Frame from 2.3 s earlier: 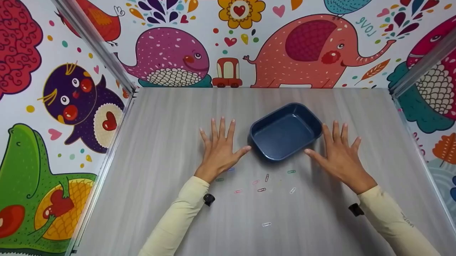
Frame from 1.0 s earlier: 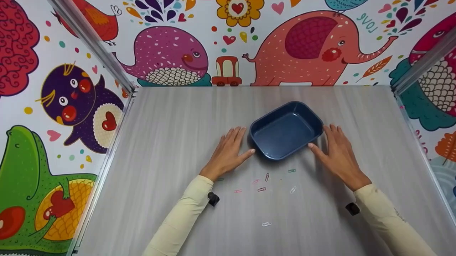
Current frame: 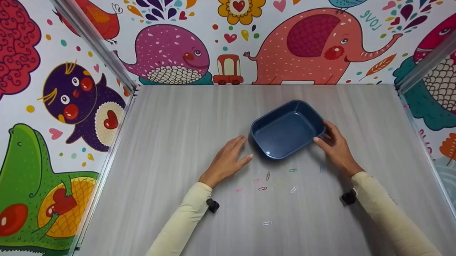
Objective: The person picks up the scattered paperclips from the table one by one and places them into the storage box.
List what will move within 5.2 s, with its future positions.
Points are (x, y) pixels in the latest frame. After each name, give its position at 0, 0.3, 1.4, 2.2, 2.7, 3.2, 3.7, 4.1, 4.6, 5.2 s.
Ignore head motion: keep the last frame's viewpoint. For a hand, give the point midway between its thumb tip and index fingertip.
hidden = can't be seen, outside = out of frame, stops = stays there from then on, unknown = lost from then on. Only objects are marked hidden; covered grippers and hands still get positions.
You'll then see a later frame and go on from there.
green paperclip: (220, 178) (220, 178) (220, 178) (220, 178) (220, 178) (220, 178) (220, 177) (220, 177) (220, 176) (225, 170)
left hand: (249, 150) (246, 152) (223, 169) (215, 180) (219, 181) (219, 181) (218, 182) (218, 182) (217, 180) (223, 174)

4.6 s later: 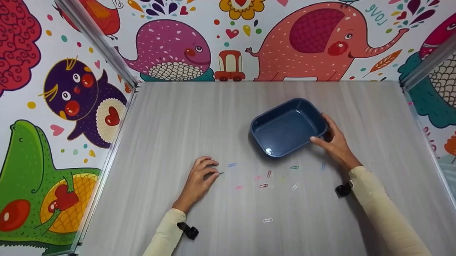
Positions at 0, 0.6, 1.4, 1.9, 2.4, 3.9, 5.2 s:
green paperclip: (221, 173) (226, 167) (238, 155) (248, 150) (257, 146) (277, 136) hidden
left hand: (219, 177) (224, 171) (235, 159) (245, 154) (255, 150) (275, 140) (281, 150)

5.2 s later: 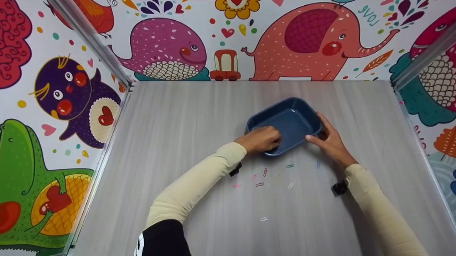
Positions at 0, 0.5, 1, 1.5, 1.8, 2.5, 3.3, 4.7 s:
left hand: (277, 149) (280, 151) (280, 149) (282, 145) (281, 144) (273, 149) (260, 165) (231, 170)

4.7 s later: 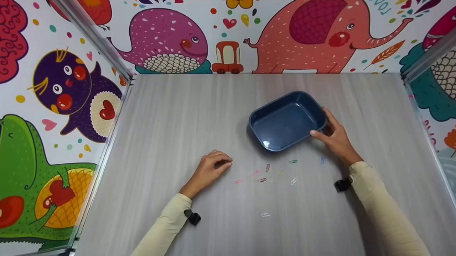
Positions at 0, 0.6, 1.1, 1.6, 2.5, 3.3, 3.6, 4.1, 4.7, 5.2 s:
blue paperclip: (232, 159) (232, 159) (232, 159) (230, 159) (231, 159) (232, 157) (233, 156) (234, 156) (238, 154) (242, 151)
left hand: (232, 166) (230, 163) (231, 162) (230, 161) (229, 162) (229, 160) (231, 160) (231, 160) (235, 158) (240, 154)

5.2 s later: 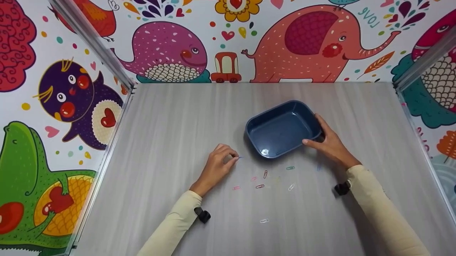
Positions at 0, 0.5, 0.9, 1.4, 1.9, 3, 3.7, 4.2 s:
blue paperclip: (240, 157) (252, 150) (258, 143) (263, 138) (269, 137) hidden hidden hidden
left hand: (239, 161) (249, 153) (256, 146) (260, 142) (266, 140) (275, 141) (278, 142) (279, 144)

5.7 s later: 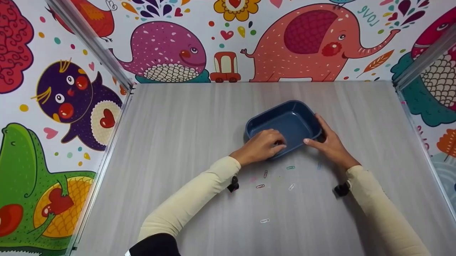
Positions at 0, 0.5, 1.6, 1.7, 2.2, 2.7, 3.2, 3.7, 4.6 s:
left hand: (286, 149) (282, 152) (271, 170) (269, 171) (260, 176) (251, 178) (243, 182) (238, 189) (235, 190)

